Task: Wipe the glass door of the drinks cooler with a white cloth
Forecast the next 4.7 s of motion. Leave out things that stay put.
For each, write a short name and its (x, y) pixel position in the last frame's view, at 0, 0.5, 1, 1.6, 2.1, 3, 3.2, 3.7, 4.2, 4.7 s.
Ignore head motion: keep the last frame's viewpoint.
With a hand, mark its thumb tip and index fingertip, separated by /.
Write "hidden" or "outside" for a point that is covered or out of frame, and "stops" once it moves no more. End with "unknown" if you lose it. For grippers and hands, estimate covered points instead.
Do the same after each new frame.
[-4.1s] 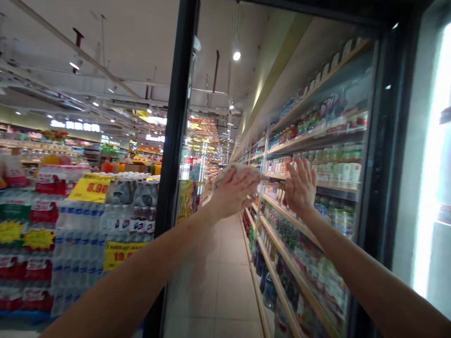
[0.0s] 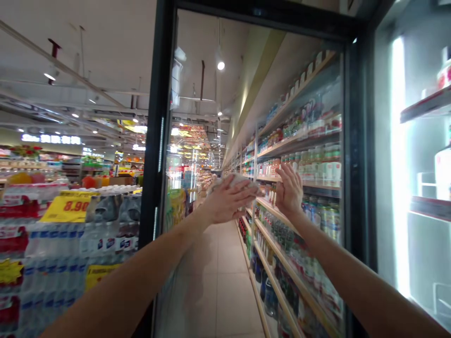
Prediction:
white cloth: (233, 189) (235, 171) (201, 180) (210, 258) (214, 226) (224, 176) (238, 197) (216, 165) (224, 168) (233, 193)
left hand: (247, 210)/(258, 194) (257, 193)/(261, 175) (226, 200)/(227, 178) (213, 288)/(231, 266) (231, 259)/(240, 236) (245, 197)/(247, 180) (252, 214)/(263, 199) (240, 181)/(242, 165) (246, 185)/(246, 166) (247, 204)/(256, 190)
right hand: (279, 182)/(275, 169) (292, 184)/(295, 164) (285, 186)/(287, 167) (275, 201)/(270, 188) (279, 201)/(275, 186) (280, 202)/(277, 185) stops

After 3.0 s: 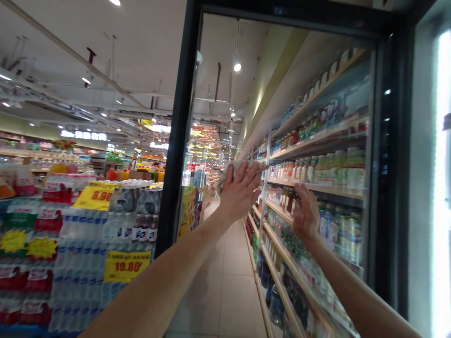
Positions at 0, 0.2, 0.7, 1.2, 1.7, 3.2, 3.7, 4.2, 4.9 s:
white cloth: (240, 177) (253, 199) (233, 165) (240, 168) (248, 194) (277, 198) (271, 220) (263, 245) (309, 242)
left hand: (261, 199)/(263, 182) (267, 217)/(279, 203) (257, 182)/(258, 166) (263, 187)/(262, 168) (262, 207)/(272, 192) (243, 207)/(241, 186) (246, 235)/(244, 211) (241, 231)/(242, 211) (240, 231)/(242, 210)
right hand: (297, 206)/(295, 189) (297, 206)/(297, 187) (298, 206)/(298, 187) (298, 206)/(298, 186) (299, 206)/(298, 186) (274, 204)/(273, 190) (271, 227)/(266, 212) (266, 248)/(257, 236) (299, 251)/(304, 231)

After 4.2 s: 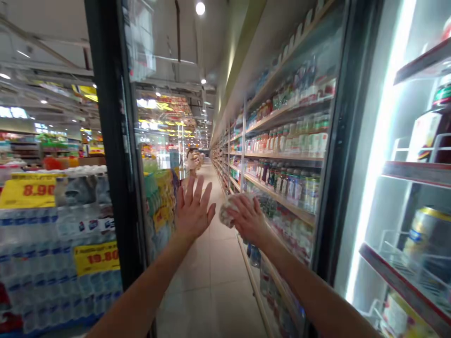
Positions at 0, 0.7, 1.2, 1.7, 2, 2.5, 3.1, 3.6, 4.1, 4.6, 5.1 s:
white cloth: (236, 210) (276, 202) (248, 219) (238, 225) (278, 216) (274, 221) (287, 202) (310, 175) (294, 159) (262, 167) (256, 138)
right hand: (239, 213)/(230, 204) (268, 210)/(272, 193) (249, 226)/(245, 210) (242, 231)/(232, 222) (268, 226)/(272, 209) (270, 231)/(265, 215) (279, 208)/(278, 193) (298, 181)/(304, 168) (283, 169)/(287, 152) (259, 174)/(255, 158) (255, 143)/(249, 129)

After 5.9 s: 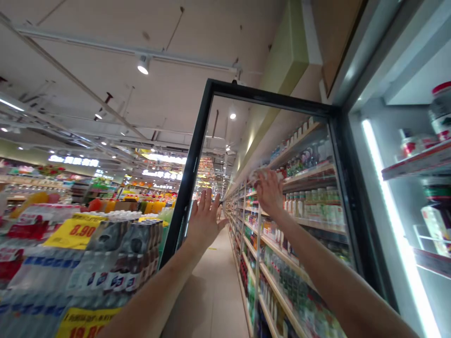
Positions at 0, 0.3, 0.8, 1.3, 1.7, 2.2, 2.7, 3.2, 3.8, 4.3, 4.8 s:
white cloth: (267, 180) (283, 185) (251, 206) (245, 216) (244, 216) (240, 213) (210, 186) (244, 213) (243, 197) (212, 192) (234, 222)
left hand: (227, 215)/(219, 193) (223, 217)/(218, 195) (223, 217)/(217, 196) (222, 217)/(217, 197) (223, 219)/(217, 197) (233, 219)/(237, 202) (229, 193)/(226, 179) (249, 218)/(257, 206) (251, 208)/(257, 196) (234, 207)/(236, 193) (241, 230)/(249, 216)
right hand: (264, 185)/(263, 174) (273, 193)/(274, 180) (251, 210)/(245, 196) (248, 221)/(239, 209) (247, 222)/(239, 209) (245, 219)/(244, 201) (272, 225)/(275, 207) (279, 228)/(283, 209) (281, 228)/(286, 210) (278, 229)/(283, 210) (277, 230)/(281, 211)

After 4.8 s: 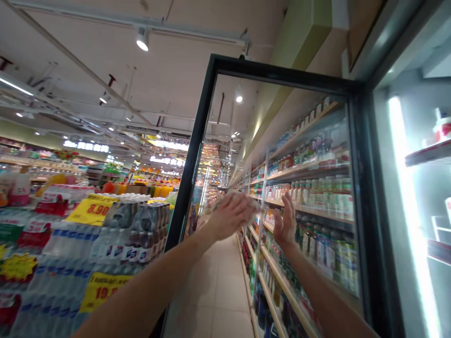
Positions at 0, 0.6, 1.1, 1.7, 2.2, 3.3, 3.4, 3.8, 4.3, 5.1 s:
white cloth: (235, 206) (233, 190) (252, 194) (273, 199) (275, 206) (331, 204) (314, 201) (314, 201) (266, 213) (287, 215)
left hand: (241, 214)/(250, 201) (235, 204)/(226, 180) (230, 210)/(222, 187) (232, 211)/(232, 193) (230, 211)/(232, 193) (231, 211)/(233, 192) (231, 211)/(233, 193) (231, 211)/(232, 193) (231, 211)/(232, 193) (238, 224)/(238, 205)
right hand: (278, 215)/(284, 196) (235, 194)/(237, 178) unknown

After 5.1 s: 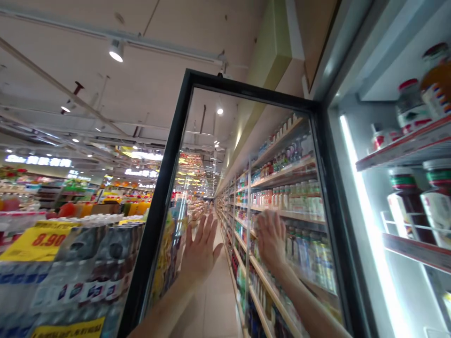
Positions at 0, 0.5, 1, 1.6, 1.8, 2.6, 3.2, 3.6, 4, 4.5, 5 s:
white cloth: (268, 224) (262, 234) (270, 243) (293, 225) (281, 225) (249, 221) (242, 218) (193, 183) (228, 221) (247, 222) (219, 201)
left hand: (220, 240)/(218, 220) (219, 240)/(216, 219) (219, 240)/(217, 219) (219, 240)/(217, 219) (218, 240)/(217, 219) (219, 239)/(217, 220) (242, 237)/(243, 216) (217, 196)/(215, 181) (236, 234)/(245, 221) (257, 228)/(264, 215) (233, 223)/(240, 211)
right hand: (267, 231)/(265, 215) (265, 240)/(258, 224) (265, 253)/(259, 237) (282, 230)/(284, 215) (276, 231)/(271, 216) (255, 224)/(246, 211) (247, 236)/(250, 215) (267, 229)/(269, 213) (270, 232)/(270, 215) (277, 231)/(281, 213) (277, 231)/(281, 213)

